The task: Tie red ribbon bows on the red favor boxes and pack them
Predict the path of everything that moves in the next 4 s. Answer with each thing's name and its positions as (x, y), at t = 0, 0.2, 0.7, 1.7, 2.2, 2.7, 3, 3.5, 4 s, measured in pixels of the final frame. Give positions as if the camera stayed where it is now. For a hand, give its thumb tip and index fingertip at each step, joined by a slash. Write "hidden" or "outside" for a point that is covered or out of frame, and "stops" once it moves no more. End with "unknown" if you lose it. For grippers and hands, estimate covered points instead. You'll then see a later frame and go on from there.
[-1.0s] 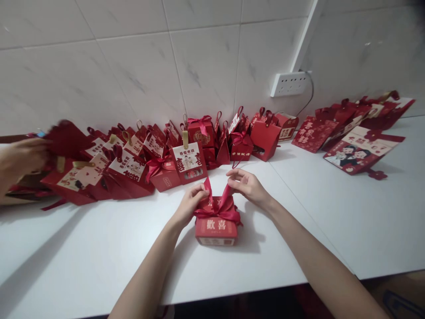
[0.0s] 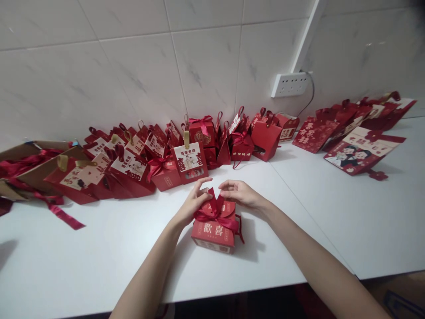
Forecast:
red favor box with ribbon bow: (216, 223) (217, 224) (217, 223) (218, 231) (225, 207) (236, 236) (244, 264) stops
left hand: (213, 195)/(214, 182) (213, 196)/(218, 197) (212, 197)/(222, 205) (221, 214)/(224, 214) unknown
right hand: (220, 195)/(219, 189) (219, 195)/(219, 189) (224, 185)/(225, 186) (238, 203)/(240, 201) (213, 197)/(218, 192) (230, 202)/(234, 203) (269, 214)/(265, 218) (264, 251)/(270, 267) (247, 223)/(248, 220)

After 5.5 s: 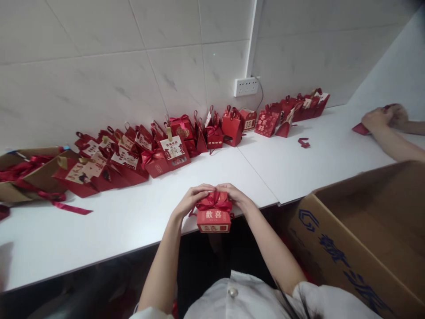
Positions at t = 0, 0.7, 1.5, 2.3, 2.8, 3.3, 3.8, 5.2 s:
left hand: (209, 192)/(215, 191) (207, 187)/(214, 192) (197, 195)/(191, 211) (199, 202)/(198, 211) (197, 204)/(197, 205) (212, 205)/(215, 203) (213, 203)/(215, 201) (215, 204)/(219, 192)
right hand: (213, 188)/(218, 193) (231, 180)/(234, 191) (224, 209)/(233, 219) (228, 202)/(234, 211) (235, 215)/(231, 203) (223, 195)/(223, 198) (216, 188)/(219, 191) (208, 188)/(211, 192)

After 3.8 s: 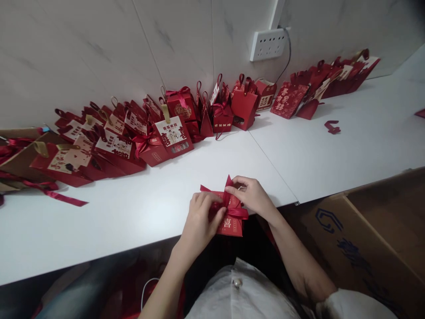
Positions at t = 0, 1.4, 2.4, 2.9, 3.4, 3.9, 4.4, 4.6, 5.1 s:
red favor box with ribbon bow: (225, 214) (229, 215) (228, 213) (218, 200) (197, 209) (214, 199) (217, 200) (215, 200) (218, 204)
left hand: (222, 207)/(223, 204) (224, 208)/(229, 193) (225, 206)/(236, 195) (204, 187)/(201, 176) (210, 221)/(166, 212) (215, 211)/(194, 169) (199, 186)/(192, 175) (210, 195)/(199, 178) (212, 206)/(197, 182)
right hand: (225, 187)/(228, 190) (215, 187)/(218, 190) (241, 234)/(219, 181) (225, 214)/(224, 180) (210, 252)/(213, 208) (246, 230)/(242, 213) (224, 189)/(221, 186) (219, 193)/(214, 189) (220, 194)/(216, 193)

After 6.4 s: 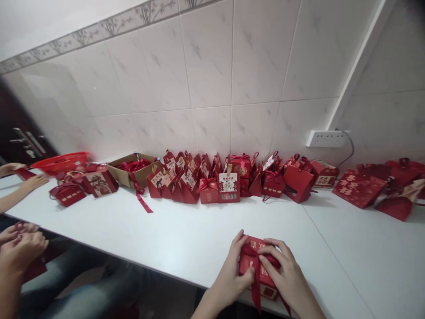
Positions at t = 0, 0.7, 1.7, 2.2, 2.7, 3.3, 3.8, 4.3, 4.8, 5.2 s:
left hand: (250, 270)/(247, 237) (251, 270)/(248, 237) (252, 266)/(248, 237) (252, 266)/(247, 237) (251, 268)/(248, 237) (251, 258)/(242, 228) (248, 235)/(242, 247) (243, 240)/(239, 251) (244, 241)/(239, 253) (254, 252)/(243, 237)
right hand: (263, 254)/(257, 255) (263, 254)/(258, 255) (262, 254)/(257, 255) (263, 253)/(257, 255) (262, 255)/(258, 255) (270, 249)/(268, 242) (274, 250)/(284, 271) (278, 252)/(283, 266) (292, 252)/(295, 270) (256, 278)/(260, 262)

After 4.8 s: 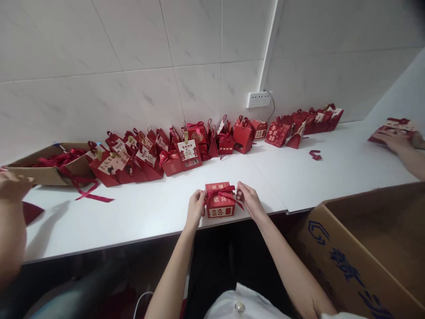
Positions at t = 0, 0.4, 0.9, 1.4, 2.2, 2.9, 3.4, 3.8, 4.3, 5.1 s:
left hand: (206, 189)/(204, 200) (215, 194)/(206, 189) (213, 195)/(211, 182) (220, 194)/(211, 183) (219, 192)/(208, 182) (220, 199)/(206, 183) (220, 191)/(211, 178) (221, 193)/(214, 184) (211, 186)/(206, 180) (208, 190)/(209, 198)
right hand: (237, 182)/(241, 194) (217, 207)/(218, 196) (219, 207)/(213, 202) (220, 207)/(216, 209) (238, 199)/(233, 193) (230, 180)/(231, 184) (234, 200)/(239, 207) (236, 193)/(240, 201) (237, 184)/(239, 189) (232, 181)/(233, 187)

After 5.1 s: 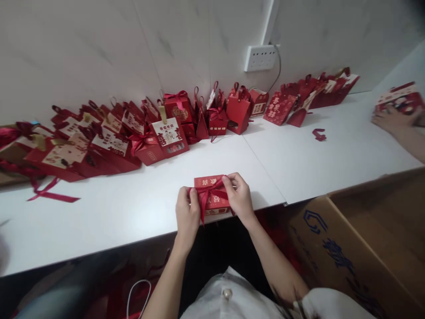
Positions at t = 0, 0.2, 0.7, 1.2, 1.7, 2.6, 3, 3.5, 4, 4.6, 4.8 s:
left hand: (191, 189)/(193, 199) (190, 190)/(193, 199) (190, 190)/(192, 199) (195, 190)/(190, 201) (205, 188)/(193, 176) (209, 191)/(200, 181) (209, 191)/(201, 181) (211, 190)/(202, 182) (210, 191)/(202, 182) (200, 184)/(188, 176) (197, 184)/(193, 188)
right hand: (221, 177)/(223, 183) (222, 176)/(223, 185) (224, 176)/(224, 185) (200, 218)/(188, 209) (208, 214)/(196, 213) (209, 219)/(198, 221) (210, 226)/(202, 228) (243, 188)/(239, 189) (238, 197)/(243, 209) (229, 173)/(230, 179) (212, 174)/(218, 181)

